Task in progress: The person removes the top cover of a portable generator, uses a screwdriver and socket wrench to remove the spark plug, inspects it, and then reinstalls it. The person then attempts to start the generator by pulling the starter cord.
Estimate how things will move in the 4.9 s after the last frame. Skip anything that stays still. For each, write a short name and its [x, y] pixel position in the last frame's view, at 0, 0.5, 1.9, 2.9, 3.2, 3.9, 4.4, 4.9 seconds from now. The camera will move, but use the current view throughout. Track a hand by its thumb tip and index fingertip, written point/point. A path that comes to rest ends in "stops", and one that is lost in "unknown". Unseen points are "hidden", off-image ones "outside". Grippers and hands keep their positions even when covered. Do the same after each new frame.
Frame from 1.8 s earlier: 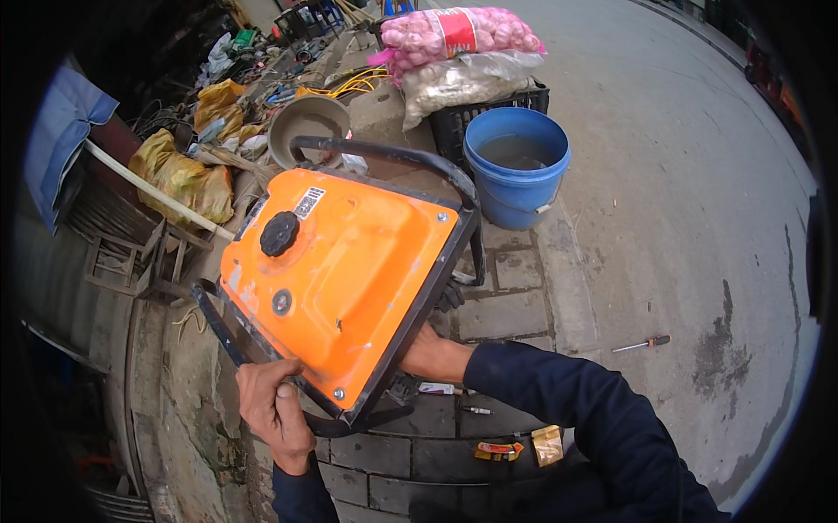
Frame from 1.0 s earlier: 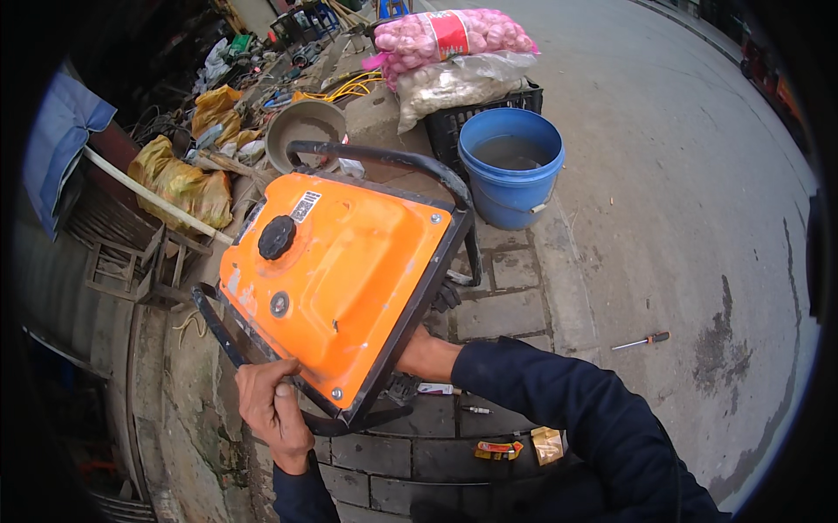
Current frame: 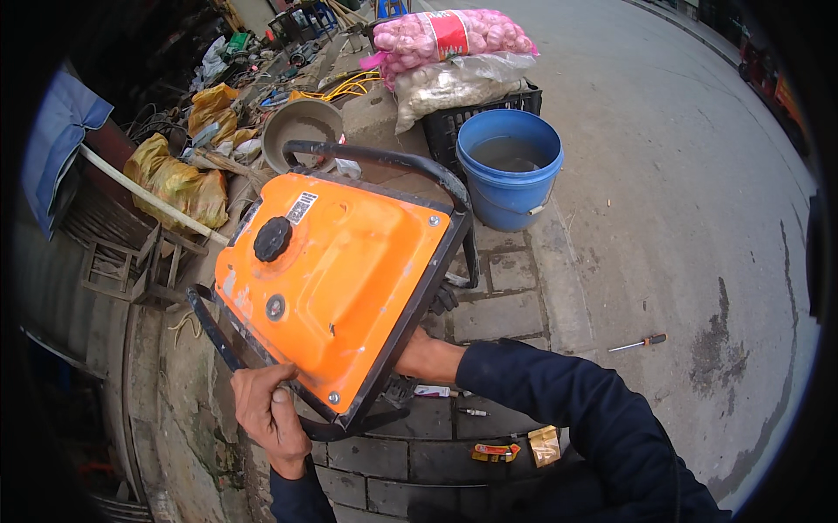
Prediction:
metal tube socket wrench: hidden hidden hidden [484, 386] [490, 381] [425, 329] [411, 321] [421, 329]
left hand: [283, 389]/[285, 369] [282, 387]/[288, 371] [281, 387]/[288, 372] [264, 385]/[270, 359] [251, 382]/[256, 352] [232, 380]/[239, 350] [239, 386]/[244, 355] [271, 388]/[279, 373]
right hand: [370, 342]/[350, 324] [366, 340]/[347, 322] [363, 342]/[346, 325] [512, 379]/[504, 365] [507, 383]/[510, 372] [418, 332]/[414, 318] [401, 332]/[399, 316] [405, 340]/[396, 307]

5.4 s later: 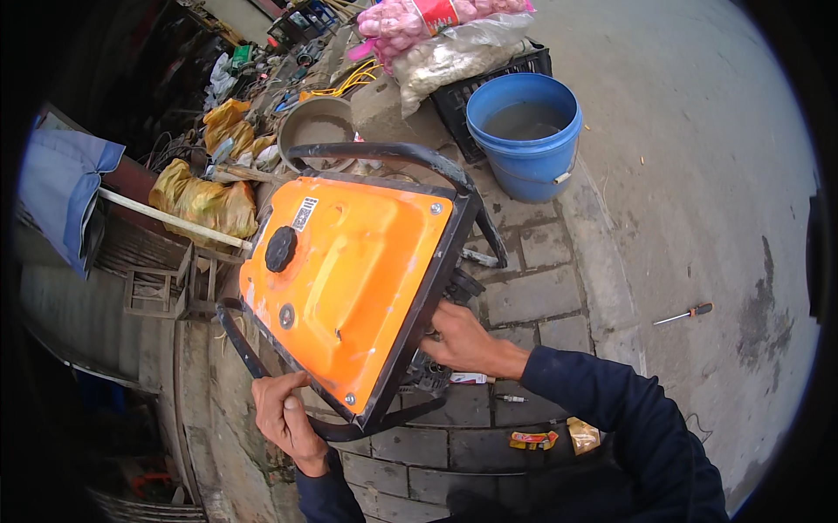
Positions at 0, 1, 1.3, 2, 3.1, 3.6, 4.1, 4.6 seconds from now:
orange-handled screwdriver: [686, 314] [686, 314] [686, 314] [686, 314] [686, 314] [686, 291] [473, 356] [451, 356]
left hand: [292, 396]/[297, 377] [290, 392]/[297, 372] [283, 391]/[288, 366] [483, 456]/[480, 446] [511, 464]/[510, 456] [516, 455]/[516, 447] [508, 411]/[508, 396] [501, 404]/[503, 394]
right hand: [421, 342]/[409, 309] [420, 348]/[409, 318] [428, 343]/[425, 324] [535, 416]/[537, 414] [684, 319]/[683, 314] [684, 305]/[685, 297] [483, 367]/[492, 365] [460, 365]/[470, 363]

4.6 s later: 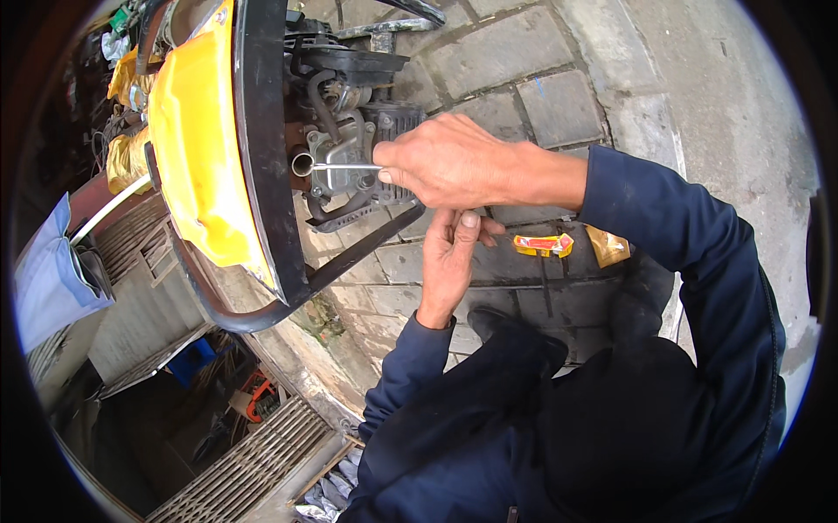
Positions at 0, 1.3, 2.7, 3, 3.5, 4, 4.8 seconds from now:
metal tube socket wrench: [302, 165] [302, 165] [304, 176] [303, 175] [304, 172] [305, 176] [275, 185]
orange-handled screwdriver: [373, 167] [377, 207] [340, 235] [340, 233] [334, 235] [328, 239] [412, 278]
left hand: [472, 212]/[480, 194] [417, 239]/[437, 223] [347, 271]/[381, 272] [337, 271]/[381, 262] [331, 276]/[368, 292] [319, 280]/[356, 300] [425, 317]/[436, 294]
right hand: [393, 174]/[409, 166] [345, 186]/[360, 189] [292, 157]/[296, 169] [290, 153]/[294, 161] [291, 147]/[302, 150] [296, 148]/[304, 151] [344, 162]/[338, 147]

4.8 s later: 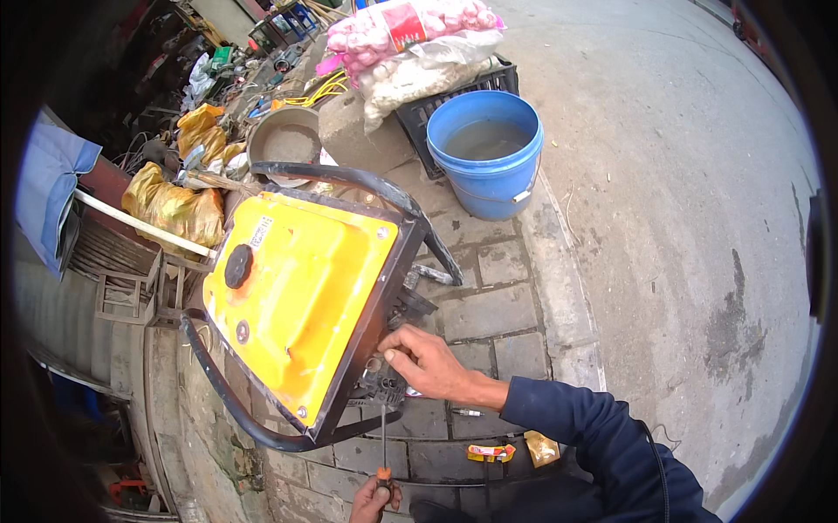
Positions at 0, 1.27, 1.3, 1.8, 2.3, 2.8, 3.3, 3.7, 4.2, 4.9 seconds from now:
metal tube socket wrench: [375, 365] [375, 365] [375, 365] [375, 365] [381, 340] [411, 378] [432, 466] [440, 475] [447, 472] [456, 476]
orange-handled screwdriver: [384, 458] [397, 468] stops
black spark plug cap: hidden [389, 347] [390, 347] [392, 342] [401, 322] [381, 315] hidden hidden hidden hidden
left hand: [384, 490]/[392, 477] [361, 477]/[352, 472] [354, 475]/[345, 469] [378, 434]/[363, 410] [354, 330]/[365, 325] [379, 376]/[404, 374] [442, 479]/[443, 488] [452, 489]/[451, 497] [457, 487]/[454, 494] [464, 494]/[458, 499]
right hand: [390, 359]/[387, 348] [397, 356]/[395, 339] [398, 356]/[394, 339] [402, 348]/[392, 328] [408, 325]/[397, 312] [387, 324]/[382, 312] [364, 344]/[365, 333] [361, 334]/[357, 323] [357, 337]/[356, 329] [357, 336]/[366, 321]

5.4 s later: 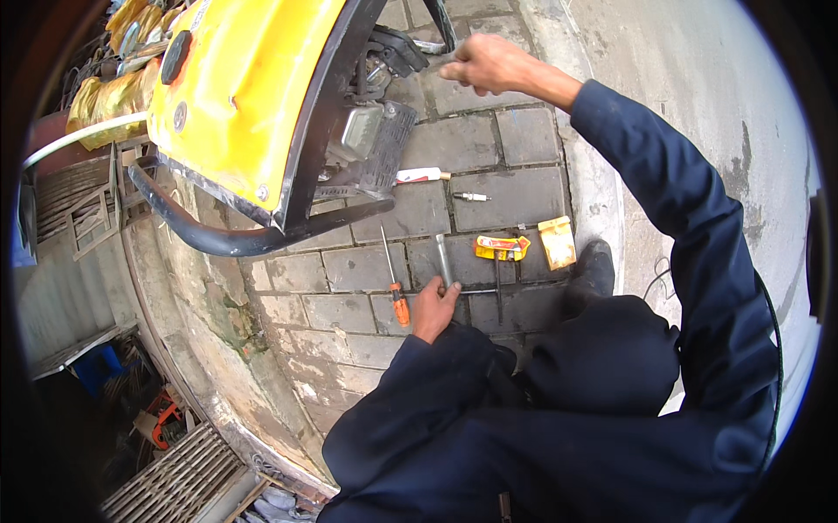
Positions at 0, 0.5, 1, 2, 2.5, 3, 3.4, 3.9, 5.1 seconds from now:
orange portable generator: [268, 111] [268, 111] [226, 67] [302, 15] [307, 20] [306, 2] outside [244, 22] [265, 76]
starter cord with pull handle: hidden hidden hidden hidden hidden hidden [336, 45] [379, 28] hidden
left hand: [458, 286]/[445, 295] [375, 269]/[374, 264] [201, 208]/[232, 206] outside/[246, 4] outside outside outside outside/[272, 17] [280, 8]/[289, 48]
right hand: [438, 70]/[468, 80] outside outside [479, 56]/[471, 60] [416, 51]/[403, 58] [384, 57]/[370, 70] [329, 38]/[339, 50] [370, 22]/[386, 41] unknown

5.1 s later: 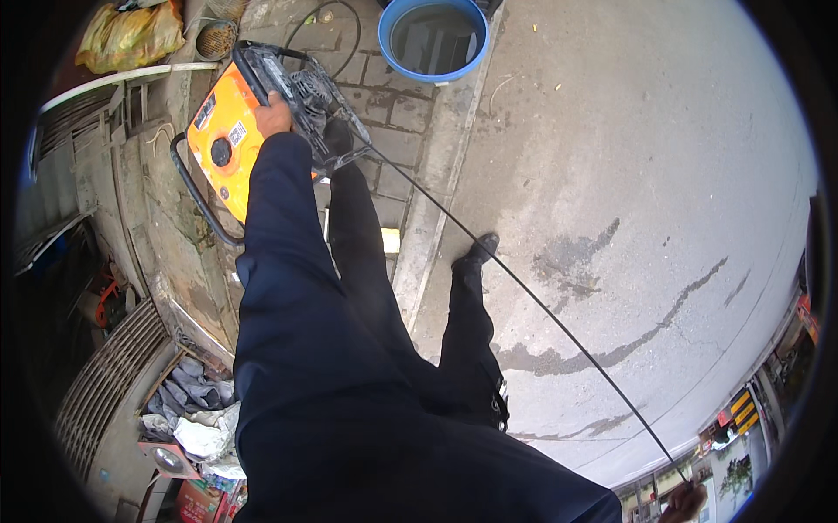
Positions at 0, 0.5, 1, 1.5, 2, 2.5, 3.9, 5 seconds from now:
orange portable generator: [262, 137] [254, 129] [248, 123] [249, 123] [259, 131] [259, 133] [258, 137] [247, 118]
starter cord with pull handle: [686, 489] [404, 134] [322, 110] [317, 108] [650, 510] [433, 185] hidden [323, 111]
left hand: [276, 91]/[277, 110] [275, 95]/[278, 112] [280, 101]/[279, 114] [281, 110]/[290, 123] [283, 110]/[287, 127] [281, 112]/[288, 129] [284, 109]/[292, 124] [288, 122]/[297, 137]
right hand: [696, 459]/[681, 473] [405, 133]/[406, 152] [318, 108]/[321, 119] [315, 105]/[317, 114] [654, 478]/[641, 492] [440, 183]/[437, 203] [682, 484]/[676, 491] [320, 108]/[321, 117]

